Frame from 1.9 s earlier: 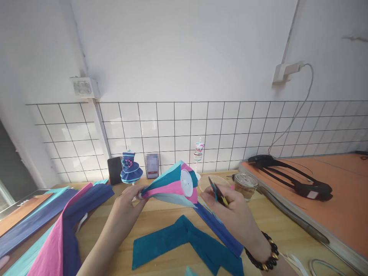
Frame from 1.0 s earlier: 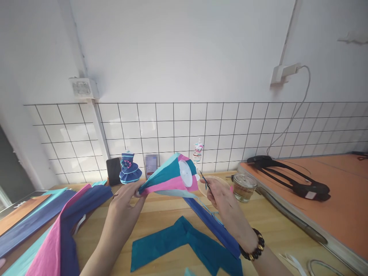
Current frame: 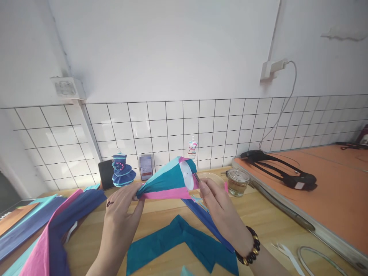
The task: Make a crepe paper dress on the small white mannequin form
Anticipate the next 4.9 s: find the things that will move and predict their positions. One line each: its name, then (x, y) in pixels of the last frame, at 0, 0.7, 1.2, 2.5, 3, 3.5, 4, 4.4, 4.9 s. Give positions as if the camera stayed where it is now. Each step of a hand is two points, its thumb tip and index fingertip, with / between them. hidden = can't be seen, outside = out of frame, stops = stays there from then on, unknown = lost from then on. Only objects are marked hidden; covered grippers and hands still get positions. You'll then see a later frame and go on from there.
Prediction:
small mannequin in pink and teal crepe paper dress: (166, 182) (154, 173) (159, 180) (165, 184) (167, 187) stops
left hand: (139, 196)/(144, 187) (134, 192)/(134, 184) (136, 193)/(139, 185) (141, 194)/(144, 187) (142, 195)/(147, 187) stops
right hand: (202, 183)/(196, 194) (198, 187)/(194, 200) (199, 187)/(199, 203) (205, 181)/(200, 189) (205, 182)/(197, 185) stops

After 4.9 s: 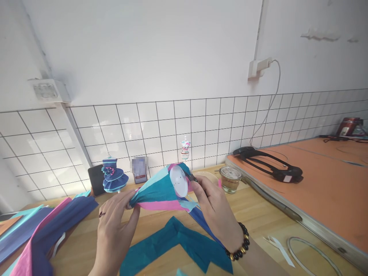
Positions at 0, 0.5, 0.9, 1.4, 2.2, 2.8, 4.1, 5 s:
small mannequin in pink and teal crepe paper dress: (158, 190) (158, 190) (157, 189) (155, 186) (153, 190) (149, 197) (148, 203) (150, 200)
black and yellow thread snips: (192, 178) (192, 177) (192, 176) (190, 179) (188, 187) (187, 192) (191, 189) (191, 188)
left hand: (133, 202)/(138, 193) (133, 202)/(138, 192) (134, 203)/(138, 193) (138, 204)/(138, 196) (134, 204)/(134, 197) (134, 209)/(135, 203) (126, 210)/(131, 201) (140, 223)/(142, 217)
right hand: (195, 182)/(188, 185) (196, 183)/(188, 187) (197, 183)/(189, 187) (195, 185)/(190, 192) (192, 185)/(203, 209) (194, 190)/(205, 217) (197, 185)/(207, 197) (197, 181)/(205, 200)

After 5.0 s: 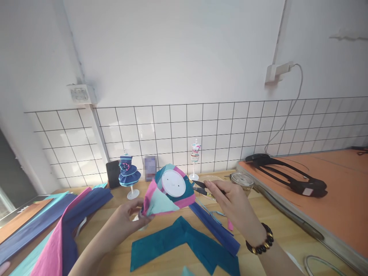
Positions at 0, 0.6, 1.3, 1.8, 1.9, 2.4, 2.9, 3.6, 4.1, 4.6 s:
small mannequin in pink and teal crepe paper dress: (162, 195) (152, 245) outside outside outside outside outside outside outside outside
black and yellow thread snips: (202, 188) (196, 233) outside outside outside outside outside outside (225, 273) outside
left hand: (153, 215)/(154, 210) (129, 249)/(133, 240) outside outside outside outside outside outside outside outside
right hand: (208, 182)/(215, 201) (201, 222)/(212, 244) outside outside outside outside outside outside outside outside

